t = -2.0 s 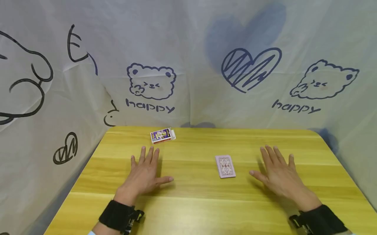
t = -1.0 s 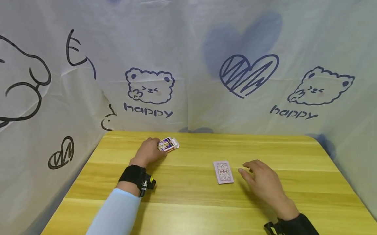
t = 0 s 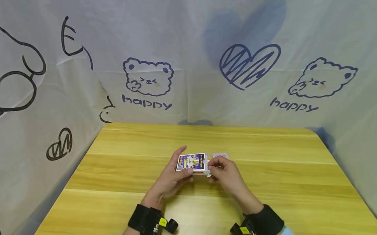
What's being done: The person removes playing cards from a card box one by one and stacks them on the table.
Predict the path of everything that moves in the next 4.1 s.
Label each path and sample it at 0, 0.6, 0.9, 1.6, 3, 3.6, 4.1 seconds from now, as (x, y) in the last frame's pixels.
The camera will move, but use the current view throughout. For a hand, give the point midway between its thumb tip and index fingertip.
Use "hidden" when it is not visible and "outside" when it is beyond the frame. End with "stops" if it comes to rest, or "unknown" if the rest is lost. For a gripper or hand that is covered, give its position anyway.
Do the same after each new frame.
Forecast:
purple illustrated card box: (192, 163) (188, 166) (188, 168) (188, 169) (183, 168) (185, 170) (184, 170)
red-backed playing card: hidden hidden hidden (196, 181) (226, 159) (223, 163) (222, 164)
left hand: (188, 156) (183, 153) (184, 155) (184, 155) (176, 154) stops
right hand: (206, 164) (198, 170) (200, 170) (198, 173) (227, 160) (225, 163) (226, 166)

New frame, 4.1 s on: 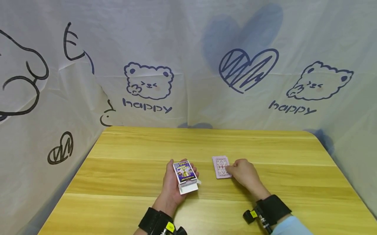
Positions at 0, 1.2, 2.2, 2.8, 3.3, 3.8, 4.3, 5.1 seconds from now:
red-backed playing card: hidden hidden hidden (195, 186) (195, 187) (195, 190) (197, 193) (205, 197)
right hand: (226, 168) (197, 180) (199, 178) (199, 180) (198, 180) (199, 184) (199, 185) (207, 188)

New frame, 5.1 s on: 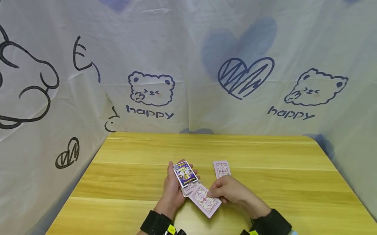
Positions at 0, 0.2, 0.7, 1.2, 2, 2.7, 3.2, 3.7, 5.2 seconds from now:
red-backed playing card: (205, 200) (215, 185) (229, 166) (223, 171) (222, 172) (219, 169) stops
red-backed playing card: (189, 189) (190, 187) (190, 186) (191, 188) (192, 188) (195, 184) (196, 186) (196, 186) (225, 166)
right hand: (207, 191) (217, 179) (231, 163) (226, 168) (226, 171) (206, 175) (200, 179) (200, 180) (228, 164)

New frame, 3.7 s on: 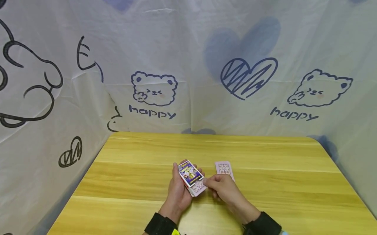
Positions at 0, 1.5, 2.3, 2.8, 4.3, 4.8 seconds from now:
purple illustrated card box: (190, 174) (183, 172) (185, 173) (186, 173) (190, 173) (191, 172)
red-backed playing card: (199, 187) (227, 166) (224, 172) stops
red-backed playing card: hidden (186, 183) (188, 185) (189, 185) (196, 183) (199, 181)
right hand: (202, 181) (230, 164) (228, 172) (229, 173) (220, 169) (203, 181)

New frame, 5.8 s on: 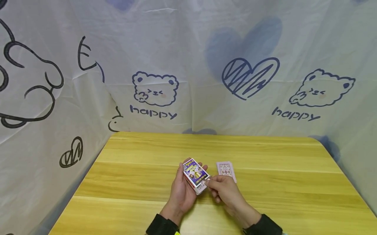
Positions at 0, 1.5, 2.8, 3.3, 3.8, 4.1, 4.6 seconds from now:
purple illustrated card box: (196, 173) (188, 173) (186, 174) (186, 174) (187, 174) (189, 173) (194, 174)
red-backed playing card: (201, 187) (202, 194) (226, 171) (226, 173) (226, 173) (225, 169) (225, 169)
left hand: (184, 159) (178, 160) (176, 161) (177, 161) (177, 161) (178, 161) (182, 161)
right hand: (205, 181) (207, 190) (230, 170) (230, 173) (231, 173) (231, 169) (207, 177)

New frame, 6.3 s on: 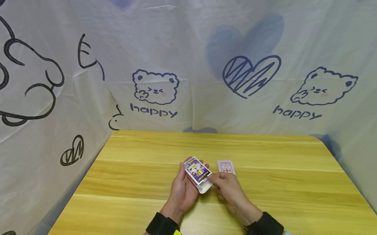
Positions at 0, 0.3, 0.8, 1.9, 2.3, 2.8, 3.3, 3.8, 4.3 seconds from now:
purple illustrated card box: (197, 171) (196, 170) (195, 170) (183, 169) (184, 171) (186, 171) stops
red-backed playing card: hidden (203, 183) (202, 183) (208, 188) (232, 163) (229, 168) (227, 170) stops
left hand: (185, 158) (183, 157) (182, 157) (172, 158) (174, 159) (178, 159) stops
right hand: (207, 177) (206, 175) (208, 177) (211, 181) (234, 161) (232, 165) (229, 168) stops

